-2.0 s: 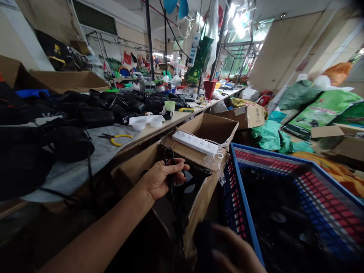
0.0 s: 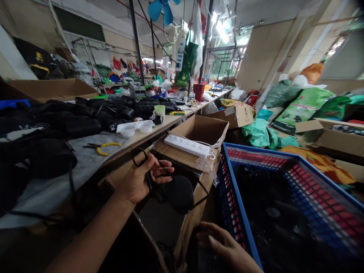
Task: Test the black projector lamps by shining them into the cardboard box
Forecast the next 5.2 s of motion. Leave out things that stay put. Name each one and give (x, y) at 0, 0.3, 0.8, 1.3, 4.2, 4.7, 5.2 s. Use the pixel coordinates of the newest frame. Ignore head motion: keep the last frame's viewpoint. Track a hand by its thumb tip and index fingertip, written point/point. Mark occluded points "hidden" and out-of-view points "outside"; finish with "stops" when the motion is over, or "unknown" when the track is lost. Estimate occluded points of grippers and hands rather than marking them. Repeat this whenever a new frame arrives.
black projector lamp with cord: (180, 193) (196, 204) (215, 220) (217, 225) hidden hidden (228, 178)
left hand: (158, 156)/(158, 166) (162, 163)/(160, 178) (185, 196)/(173, 179) (201, 229)/(207, 202) unknown
right hand: (212, 233)/(201, 223) (214, 228)/(199, 211) (215, 229)/(227, 206) (207, 235)/(234, 214) unknown

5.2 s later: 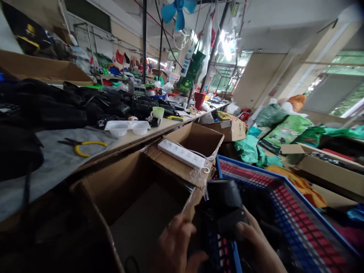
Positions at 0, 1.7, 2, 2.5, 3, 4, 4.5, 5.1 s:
black projector lamp with cord: (224, 200) (156, 175) (157, 177) (157, 169) (152, 170) (157, 171) stops
left hand: (202, 256)/(203, 231) (147, 178)/(141, 183) (148, 179)/(143, 183) (146, 174)/(142, 177) (142, 174)/(138, 177) (144, 176)/(141, 178) stops
right hand: (237, 219)/(227, 199) (193, 148)/(189, 152) (190, 152)/(187, 154) (187, 151)/(188, 156) (186, 151)/(187, 156) (186, 152)/(187, 157) (185, 152)/(186, 152) (185, 151)/(187, 152)

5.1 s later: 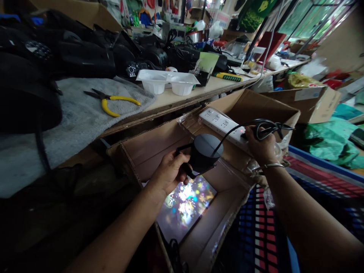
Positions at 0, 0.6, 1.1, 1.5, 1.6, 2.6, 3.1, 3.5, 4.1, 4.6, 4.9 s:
black projector lamp with cord: (206, 152) (207, 153) (208, 153) (209, 153) (209, 153) (210, 155) (210, 154) (209, 154) (215, 158) stops
left hand: (192, 158)/(186, 158) (192, 158)/(186, 159) (192, 158)/(187, 159) (193, 158)/(187, 159) (193, 158)/(187, 159) (194, 159)/(188, 159) (193, 160)/(189, 159) (194, 160)/(189, 159) (195, 162)/(192, 163) stops

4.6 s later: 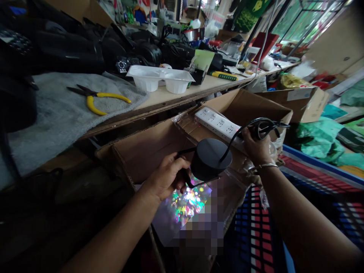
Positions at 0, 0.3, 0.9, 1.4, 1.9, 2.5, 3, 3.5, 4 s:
left hand: (192, 165)/(188, 164) (192, 164)/(187, 164) (190, 161)/(185, 159) (186, 157)/(181, 157) (185, 158)/(183, 158) (187, 157)/(182, 159) stops

